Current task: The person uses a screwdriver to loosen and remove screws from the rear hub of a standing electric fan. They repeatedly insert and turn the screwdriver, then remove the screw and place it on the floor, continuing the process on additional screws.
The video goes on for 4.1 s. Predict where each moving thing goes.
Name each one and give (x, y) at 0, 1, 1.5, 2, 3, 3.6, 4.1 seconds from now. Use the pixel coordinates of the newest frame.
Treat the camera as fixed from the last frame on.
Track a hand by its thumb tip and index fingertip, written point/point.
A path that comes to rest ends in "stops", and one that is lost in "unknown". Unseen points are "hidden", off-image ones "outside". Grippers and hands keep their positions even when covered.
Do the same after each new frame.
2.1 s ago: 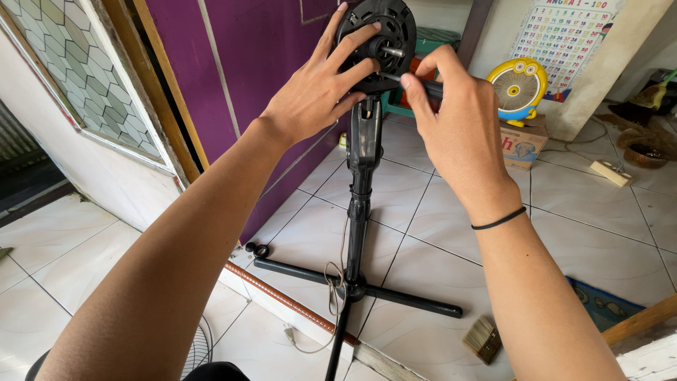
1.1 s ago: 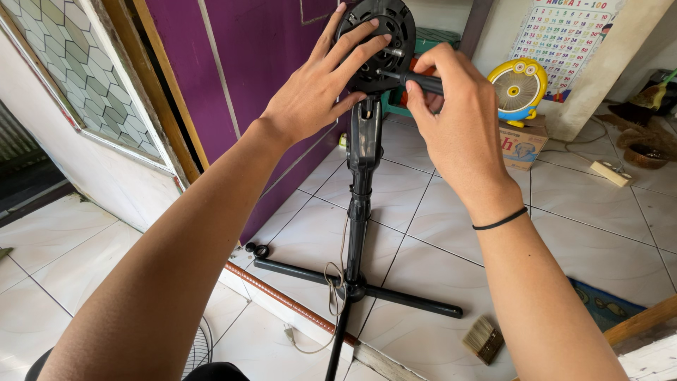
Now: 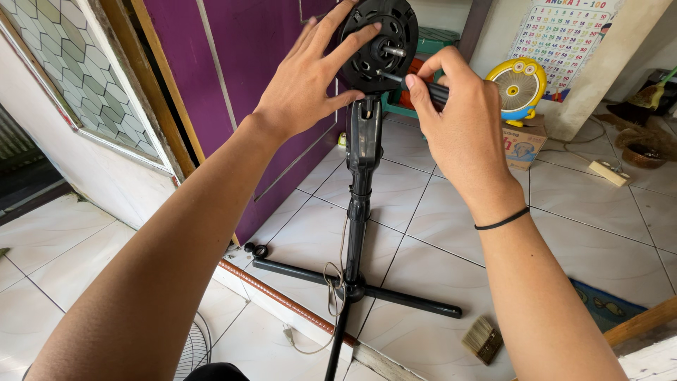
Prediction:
left hand: (361, 101)/(377, 27) (362, 101)/(378, 34) (361, 97)/(377, 32) (360, 92)/(376, 45) (362, 90)/(375, 58) (362, 92)/(379, 69) (362, 92)/(379, 70)

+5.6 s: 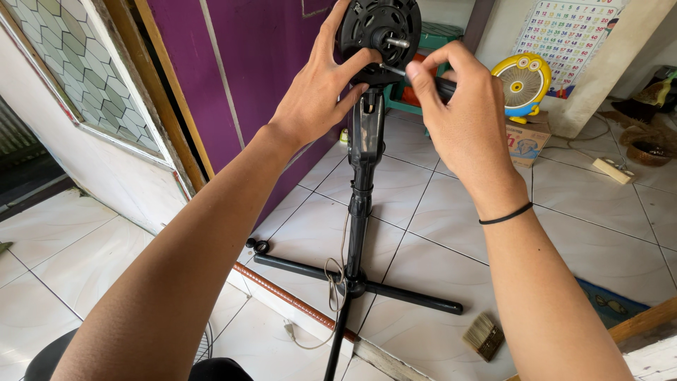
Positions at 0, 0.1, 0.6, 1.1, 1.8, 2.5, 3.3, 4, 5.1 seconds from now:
black-handled screwdriver: (425, 80) (426, 80) (425, 84) (426, 82) (426, 86) (427, 80) (425, 81) (426, 75) (410, 83)
left hand: (363, 87)/(379, 64) (363, 87)/(379, 64) (362, 87)/(378, 64) (363, 87)/(379, 64) (364, 87)/(379, 66) (362, 86)/(378, 64) (364, 87)/(379, 64) (364, 86)/(378, 63) (364, 85)/(368, 43)
right hand: (410, 69)/(424, 72) (415, 65)/(423, 68) (412, 80)/(417, 67) (414, 73)/(426, 65) (414, 76)/(422, 67) (413, 72)/(423, 60) (413, 66)/(421, 67) (420, 69)/(427, 62) (406, 86)/(388, 62)

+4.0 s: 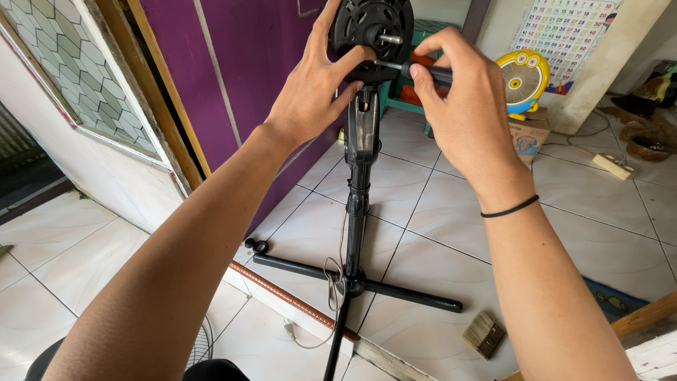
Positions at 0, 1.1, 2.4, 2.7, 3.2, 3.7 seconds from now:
black-handled screwdriver: (421, 72) (405, 80) (416, 74) (413, 83) (409, 106) (391, 126)
small metal screw: (377, 61) (379, 60) (387, 60) (389, 61) (389, 71) (375, 91)
left hand: (359, 84)/(373, 61) (360, 83)/(362, 41) (362, 83)/(370, 36) (362, 89)/(367, 24) (364, 95)/(361, 70) (364, 83)/(376, 77)
right hand: (415, 66)/(422, 58) (401, 83)/(383, 60) (420, 75)/(393, 59) (417, 83)/(394, 62) (410, 112)/(396, 73) (396, 141)/(384, 94)

